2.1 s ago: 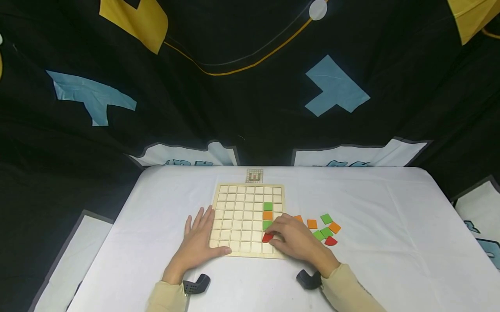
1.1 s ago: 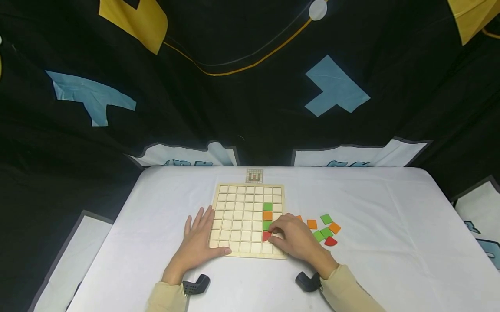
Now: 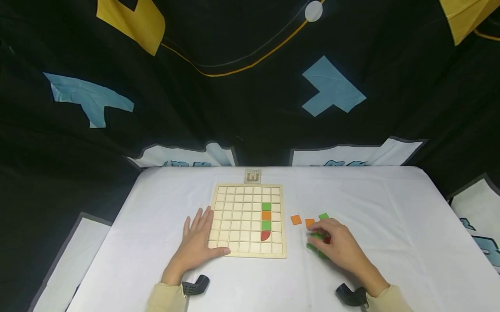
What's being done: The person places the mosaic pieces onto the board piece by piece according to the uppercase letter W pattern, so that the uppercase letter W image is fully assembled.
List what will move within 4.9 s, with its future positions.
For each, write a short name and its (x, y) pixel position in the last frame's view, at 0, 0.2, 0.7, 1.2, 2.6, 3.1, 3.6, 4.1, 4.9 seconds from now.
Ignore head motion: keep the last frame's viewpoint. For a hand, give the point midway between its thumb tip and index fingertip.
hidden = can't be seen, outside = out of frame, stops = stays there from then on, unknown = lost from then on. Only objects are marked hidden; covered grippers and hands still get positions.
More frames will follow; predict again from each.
green square tile: (322, 255) (322, 255) (322, 255) (323, 254) (314, 245) (301, 238) (287, 236) (275, 236) (260, 234)
right hand: (301, 235) (311, 237) (318, 251) (319, 254) (310, 245) (297, 239) (283, 237) (271, 236) (256, 235)

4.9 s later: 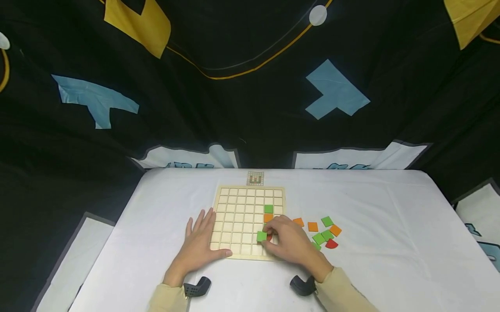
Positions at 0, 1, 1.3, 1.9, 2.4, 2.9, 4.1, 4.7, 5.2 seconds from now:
right hand: (258, 237) (254, 236) (254, 237) (253, 237) (259, 233) (279, 233) (310, 225) (308, 224) (306, 223)

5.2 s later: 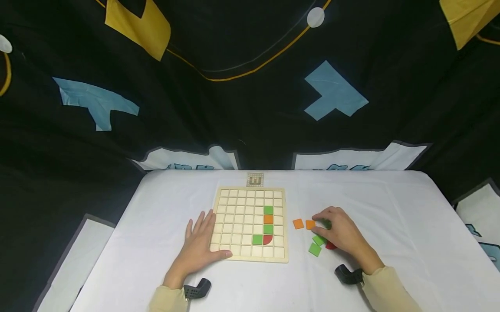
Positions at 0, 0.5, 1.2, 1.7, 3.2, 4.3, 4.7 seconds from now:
orange square tile: (310, 224) (310, 224) (307, 223) (297, 226) (251, 240) (246, 239) (246, 239)
right hand: (306, 224) (306, 225) (302, 224) (292, 226) (247, 240) (242, 238) (242, 237)

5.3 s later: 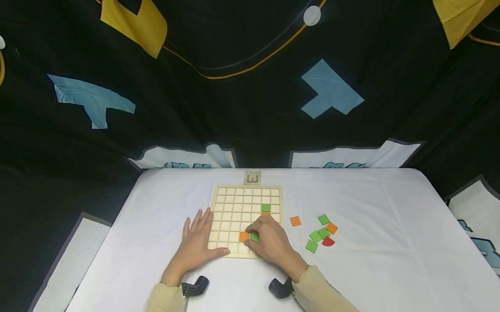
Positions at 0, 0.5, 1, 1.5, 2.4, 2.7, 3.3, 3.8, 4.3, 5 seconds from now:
right hand: (240, 236) (246, 231) (266, 224) (287, 222) (319, 216) (322, 216) (319, 219) (316, 218) (316, 218) (311, 213)

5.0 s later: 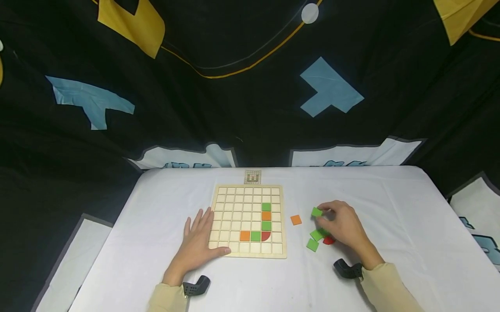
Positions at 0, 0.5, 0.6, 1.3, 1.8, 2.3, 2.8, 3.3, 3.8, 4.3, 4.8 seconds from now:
green square tile: (316, 211) (303, 212) (300, 212) (278, 216) (265, 224) (254, 228) (247, 228) stops
right hand: (312, 212) (297, 212) (295, 213) (273, 217) (260, 224) (249, 227) (244, 226) (241, 225) (241, 225) (247, 225) (264, 219)

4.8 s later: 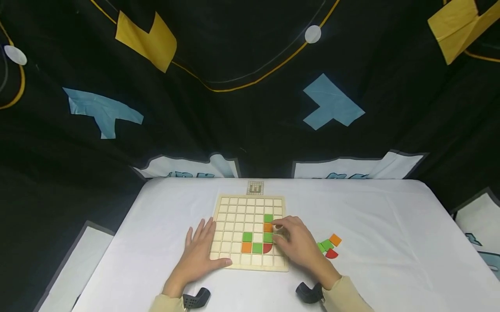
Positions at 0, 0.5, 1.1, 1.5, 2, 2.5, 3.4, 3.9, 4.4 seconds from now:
right hand: (266, 229) (282, 225) (289, 228) (292, 230) (294, 230) (293, 230) (294, 230) (292, 230) (288, 230)

